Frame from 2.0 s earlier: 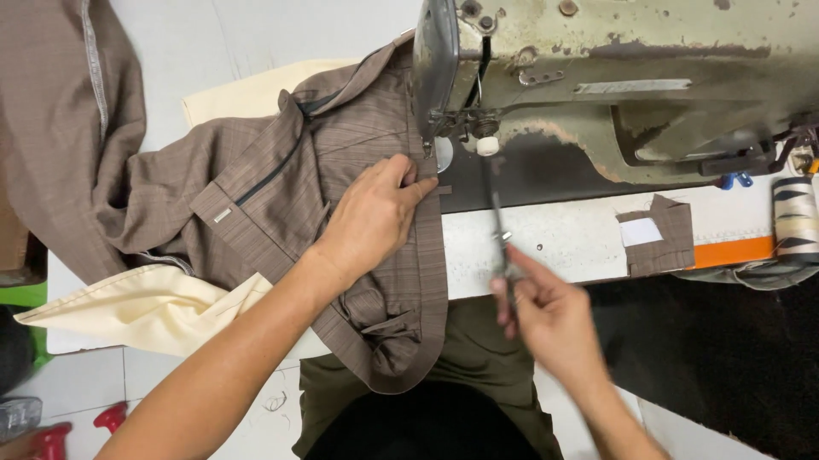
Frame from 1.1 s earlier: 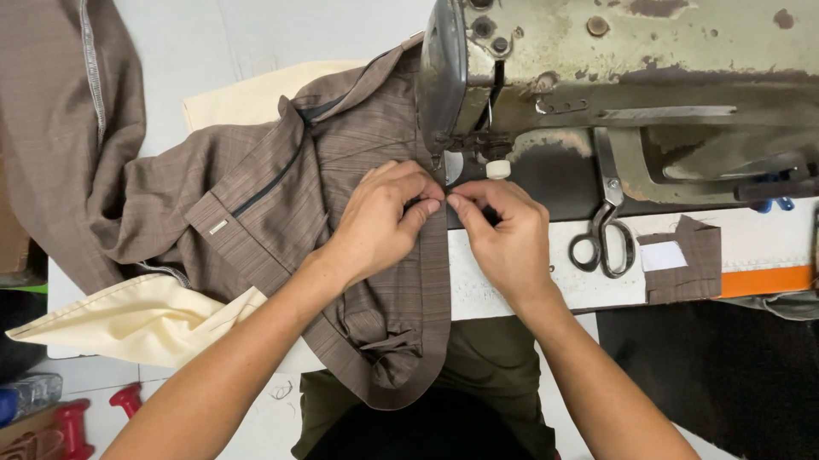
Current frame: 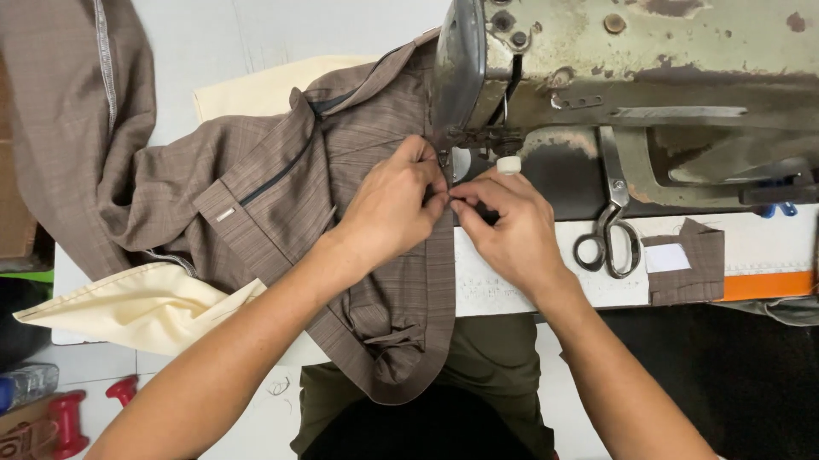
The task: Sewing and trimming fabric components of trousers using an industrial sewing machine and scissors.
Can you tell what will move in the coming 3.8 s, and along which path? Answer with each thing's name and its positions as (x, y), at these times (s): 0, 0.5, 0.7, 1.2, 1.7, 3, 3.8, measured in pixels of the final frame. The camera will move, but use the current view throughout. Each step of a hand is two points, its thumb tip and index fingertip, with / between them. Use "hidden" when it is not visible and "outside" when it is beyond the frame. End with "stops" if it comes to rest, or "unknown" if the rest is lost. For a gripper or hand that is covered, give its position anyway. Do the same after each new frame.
brown trousers: (284, 211) (284, 212) (285, 213) (285, 213) (286, 208) (280, 207) (278, 173)
left hand: (441, 200)/(438, 194) (422, 197)/(418, 184) (424, 198)/(421, 185) (423, 199)/(430, 195) (427, 203)/(437, 205) (439, 202)/(431, 200) (431, 162)/(426, 158)
right hand: (459, 202)/(453, 192) (455, 200)/(450, 193) (452, 198)/(451, 192) (456, 198)/(452, 194) (466, 229)/(459, 211) (434, 273)/(444, 233) (426, 241)/(434, 194)

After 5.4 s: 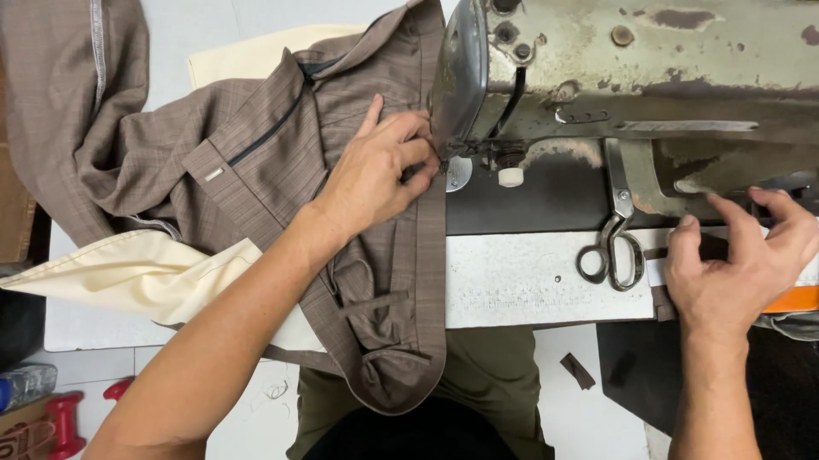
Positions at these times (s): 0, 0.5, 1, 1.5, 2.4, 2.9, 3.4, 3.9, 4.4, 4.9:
brown trousers: (275, 181) (277, 185) (280, 183) (269, 149) (264, 252) (250, 270) (248, 260) (249, 232) (255, 226) (258, 229)
metal tailor's scissors: (619, 213) (619, 213) (619, 213) (619, 213) (619, 213) (619, 213) (619, 213) (619, 213) (605, 228) (468, 287)
left hand: (432, 169)/(432, 168) (433, 168)/(433, 168) (432, 178)/(428, 160) (461, 202)/(415, 122) (432, 156)/(427, 105) (433, 272)/(441, 230) (383, 224)/(394, 203) (426, 198)/(423, 203) (425, 202)/(433, 201) (422, 200)/(429, 204)
right hand: (700, 219)/(711, 201) (703, 216)/(702, 220) unknown

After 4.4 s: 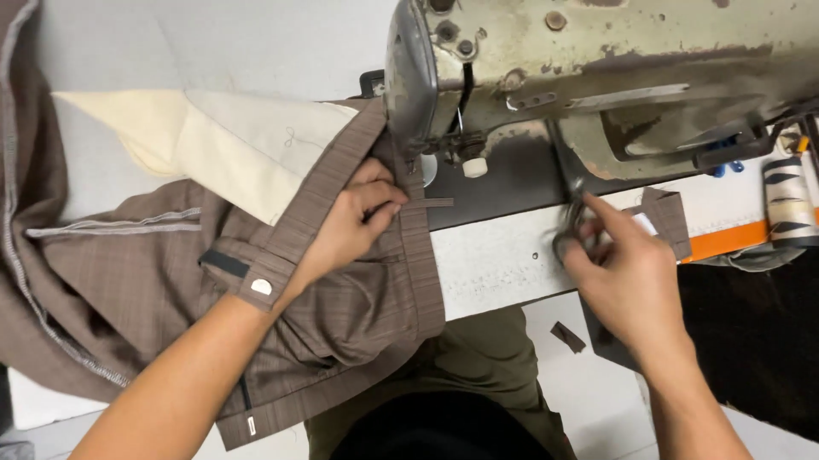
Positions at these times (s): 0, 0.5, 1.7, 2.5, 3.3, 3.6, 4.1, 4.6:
metal tailor's scissors: (575, 199) (457, 279) (550, 179) (564, 167) stops
left hand: (399, 203)/(407, 201) (397, 201)/(404, 204) (400, 204)/(411, 196) (417, 207)/(420, 196) (416, 199)/(418, 193) (419, 200)/(416, 200) (396, 191)/(394, 179) (395, 191)/(413, 191)
right hand: (574, 246)/(582, 198) (463, 328)/(462, 281) (470, 228)/(470, 200) (437, 195)/(429, 191) (428, 202)/(421, 197) (429, 207)/(423, 192) (429, 205)/(423, 196) (422, 201)/(423, 194)

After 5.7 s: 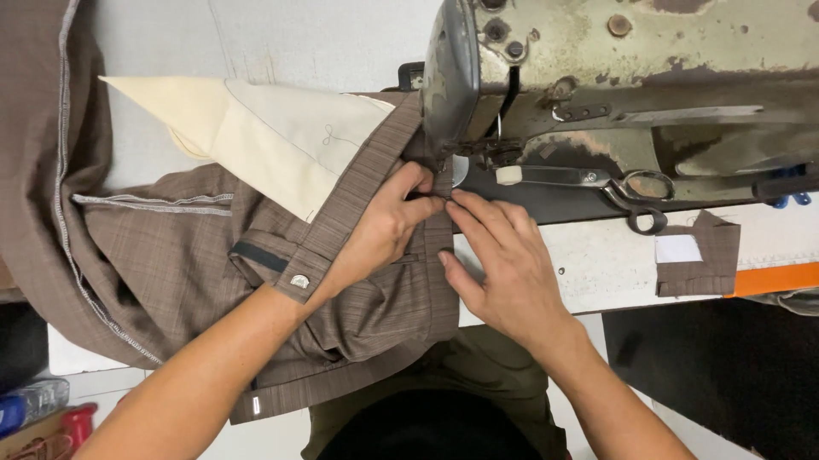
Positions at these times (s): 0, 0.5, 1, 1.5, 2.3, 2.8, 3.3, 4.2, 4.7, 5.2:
left hand: (422, 215)/(447, 204) (421, 202)/(434, 189) (445, 202)/(443, 193) (443, 204)/(445, 198) (443, 203)/(441, 202) (448, 203)/(446, 201) (442, 203)/(442, 204) (437, 194)/(446, 190) (443, 195)/(447, 198) (434, 223)/(443, 201)
right hand: (442, 250)/(445, 206) (442, 253)/(443, 212) (461, 210)/(458, 192) (449, 207)/(449, 198) (450, 201)/(449, 200) (452, 203)/(451, 202) (439, 276)/(450, 235) (429, 274)/(446, 233) (450, 241)/(455, 200) (433, 284)/(442, 237)

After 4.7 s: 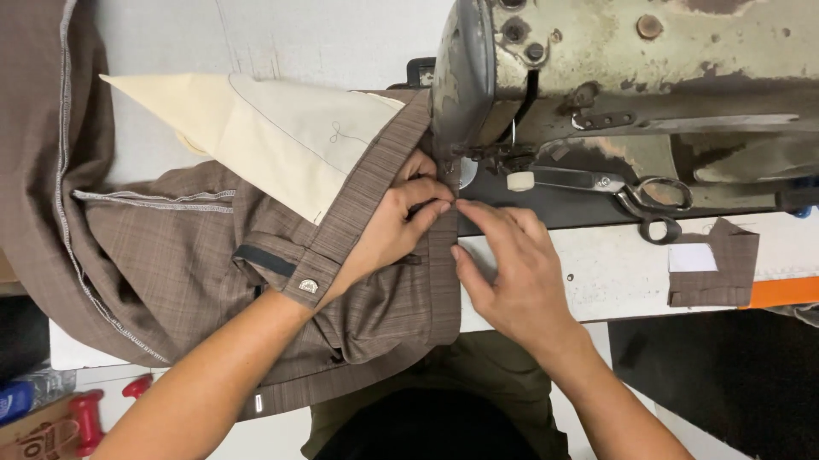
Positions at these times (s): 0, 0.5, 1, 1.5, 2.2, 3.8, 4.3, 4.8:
left hand: (449, 199)/(454, 202) (440, 228)/(450, 206) (437, 197)/(440, 173) (434, 191)/(440, 172) (438, 191)/(445, 165) (417, 140)/(422, 114) (424, 126)/(433, 105) (416, 210)/(389, 142)
right hand: (456, 247)/(462, 205) (437, 291)/(448, 243) (432, 258)/(441, 207) (445, 258)/(456, 205) (738, 226)/(750, 192) unknown

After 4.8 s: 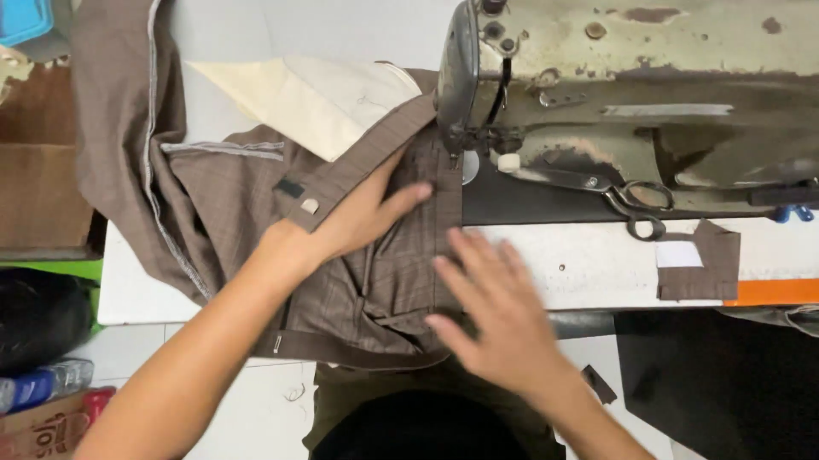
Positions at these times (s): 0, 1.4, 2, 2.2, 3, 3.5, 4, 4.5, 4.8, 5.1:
brown trousers: (288, 204) (292, 216) (287, 220) (287, 223) (288, 219) (282, 217) (277, 219) (279, 217) stops
metal tailor's scissors: (604, 187) (604, 187) (604, 187) (604, 187) (603, 182) (604, 199) (479, 276) (502, 260) (598, 211) (610, 205)
left hand: (422, 189)/(402, 133) (430, 184)/(435, 162) (428, 172)/(423, 170) (431, 174)/(423, 176) (444, 191)/(445, 190) (441, 190)/(450, 184) (433, 190)/(447, 183) (434, 187)/(448, 179) (439, 195)/(438, 195) (442, 191)/(446, 188)
right hand: (442, 318)/(445, 261) (414, 298)/(421, 243) (464, 190)/(458, 183) (442, 214)/(443, 175) (605, 203)/(603, 179) (616, 252)/(621, 203) (480, 322)/(489, 279) (496, 305)/(511, 262) (584, 263)/(592, 231) (467, 199)/(465, 186)

